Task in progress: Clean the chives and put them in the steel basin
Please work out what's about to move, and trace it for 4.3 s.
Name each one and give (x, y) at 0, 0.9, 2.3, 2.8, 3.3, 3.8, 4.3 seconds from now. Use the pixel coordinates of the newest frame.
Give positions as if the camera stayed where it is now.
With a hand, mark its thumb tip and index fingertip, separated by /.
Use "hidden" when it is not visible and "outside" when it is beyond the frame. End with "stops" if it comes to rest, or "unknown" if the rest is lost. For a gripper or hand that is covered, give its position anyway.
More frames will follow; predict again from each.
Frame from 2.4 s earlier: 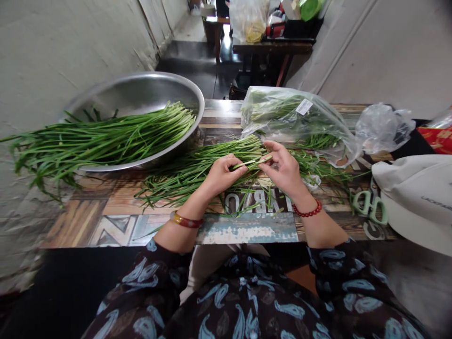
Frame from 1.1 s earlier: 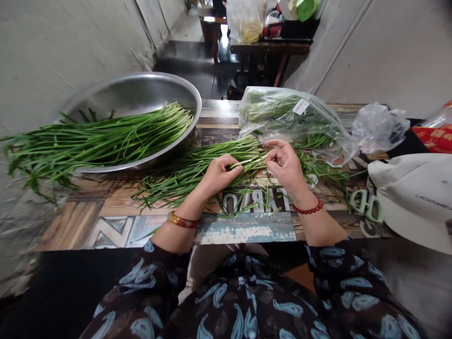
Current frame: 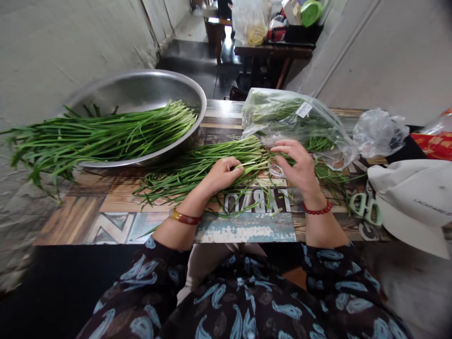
small bunch of chives: (239, 167) (240, 165) (247, 170) stops
left hand: (243, 168)/(238, 177) (247, 169)/(244, 172) (250, 171)/(248, 173) (246, 170)/(246, 172) stops
right hand: (277, 157)/(271, 152) (276, 152)/(273, 160) (258, 160)/(257, 167) (289, 145)/(287, 162) (292, 155)/(278, 156) (285, 155)/(283, 155) (290, 155)/(287, 160)

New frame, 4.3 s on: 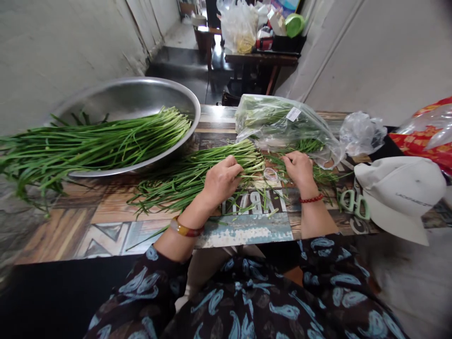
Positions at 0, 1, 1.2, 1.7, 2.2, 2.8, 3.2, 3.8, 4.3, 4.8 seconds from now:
small bunch of chives: (242, 175) (243, 175) (244, 176) (224, 157) (233, 164) (235, 167) stops
left hand: (240, 173)/(240, 176) (242, 176)/(244, 173) (242, 174)/(241, 178) (232, 158)/(233, 163) (242, 169)/(243, 168) (244, 170)/(237, 179) (247, 173)/(238, 181) (247, 172)/(238, 180) (251, 175)/(242, 181) (248, 176)/(240, 180)
right hand: (283, 157)/(281, 162) (253, 169)/(253, 176) (262, 160)/(263, 173) (258, 171)/(258, 170) (260, 162)/(259, 164) (270, 156)/(270, 166) (252, 170)/(252, 165) (277, 150)/(272, 162) (245, 173)/(247, 175) (251, 172)/(251, 175)

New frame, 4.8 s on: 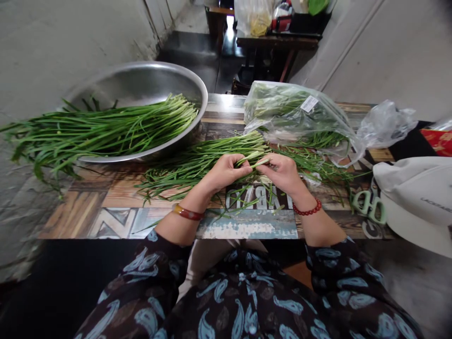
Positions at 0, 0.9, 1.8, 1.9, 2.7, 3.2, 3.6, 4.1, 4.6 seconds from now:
right hand: (258, 165)/(257, 168) (257, 166)/(258, 166) (258, 165)/(259, 167) (259, 162)/(260, 167) (267, 158)/(266, 161) (264, 156)/(263, 161) (264, 152)/(263, 158) (273, 149)/(271, 164) (264, 157)/(259, 154)

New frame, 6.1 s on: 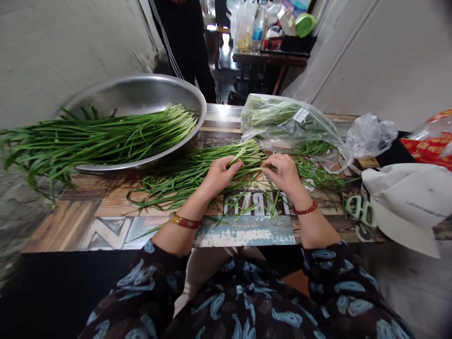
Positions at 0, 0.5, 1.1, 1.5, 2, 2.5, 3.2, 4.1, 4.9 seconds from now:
small bunch of chives: (234, 160) (241, 167) (242, 168) (243, 168) (242, 168) (243, 168) (241, 167) (234, 160) (240, 168)
left hand: (242, 163)/(244, 168) (252, 173)/(248, 178) (251, 176)/(245, 179) (252, 176)/(247, 180) (252, 179)/(245, 182) (252, 178)/(243, 182) (249, 177)/(242, 180) (242, 164)/(241, 169) (251, 174)/(247, 181)
right hand: (262, 168)/(262, 169) (263, 163)/(262, 171) (254, 170)/(255, 171) (260, 164)/(256, 163) (251, 171)/(253, 169) (259, 165)/(258, 164) (275, 154)/(271, 162) (257, 173)/(255, 173) (269, 160)/(267, 168)

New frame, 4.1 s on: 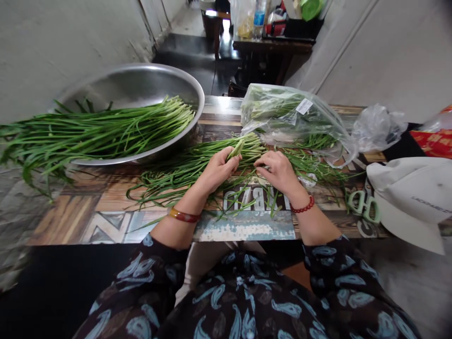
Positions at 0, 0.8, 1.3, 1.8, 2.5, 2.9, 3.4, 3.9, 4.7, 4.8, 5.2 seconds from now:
small bunch of chives: (233, 153) (239, 162) (241, 161) (223, 149) (226, 152) (228, 154) (212, 145) (231, 155) (239, 163) (238, 163) (236, 160)
left hand: (241, 157)/(240, 162) (251, 168)/(246, 175) (252, 166)/(245, 174) (236, 154)/(233, 156) unknown
right hand: (257, 167)/(255, 167) (269, 153)/(267, 161) (255, 159)/(256, 165) (267, 152)/(262, 156) (262, 154)/(262, 157) (267, 152)/(262, 152) (273, 148)/(268, 148) (267, 153)/(263, 150) (252, 163)/(253, 161) (256, 160)/(256, 159) (281, 144)/(277, 150)

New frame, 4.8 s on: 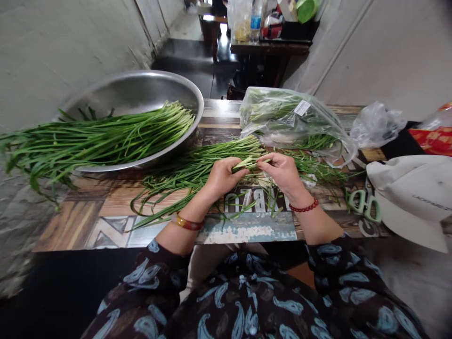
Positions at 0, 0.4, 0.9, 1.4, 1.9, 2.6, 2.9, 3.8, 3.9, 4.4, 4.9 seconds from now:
small bunch of chives: (239, 167) (236, 163) (238, 166) (232, 158) (227, 157) (236, 166) (238, 166) (239, 167) (239, 168) (239, 163) (222, 149)
single chive stalk: hidden hidden hidden (242, 177) (243, 171) (247, 172) (251, 170) hidden hidden hidden hidden
left hand: (248, 170)/(244, 174) (246, 169)/(242, 175) (248, 171)/(244, 179) (239, 161)/(235, 169) (238, 159)/(234, 167) (251, 171)/(247, 177) (251, 173)/(246, 177) (250, 174)/(244, 177) (249, 174)/(243, 178) (244, 167)/(238, 173) (233, 150)/(232, 157)
right hand: (256, 163)/(256, 162) (281, 146)/(276, 153) (257, 163)/(257, 159) (255, 168)/(255, 172) (255, 170)/(250, 171) (258, 166)/(254, 164) (253, 169)/(254, 165) (254, 170)/(258, 171) (256, 167)/(258, 170) (271, 154)/(266, 161) (262, 175)/(270, 183)

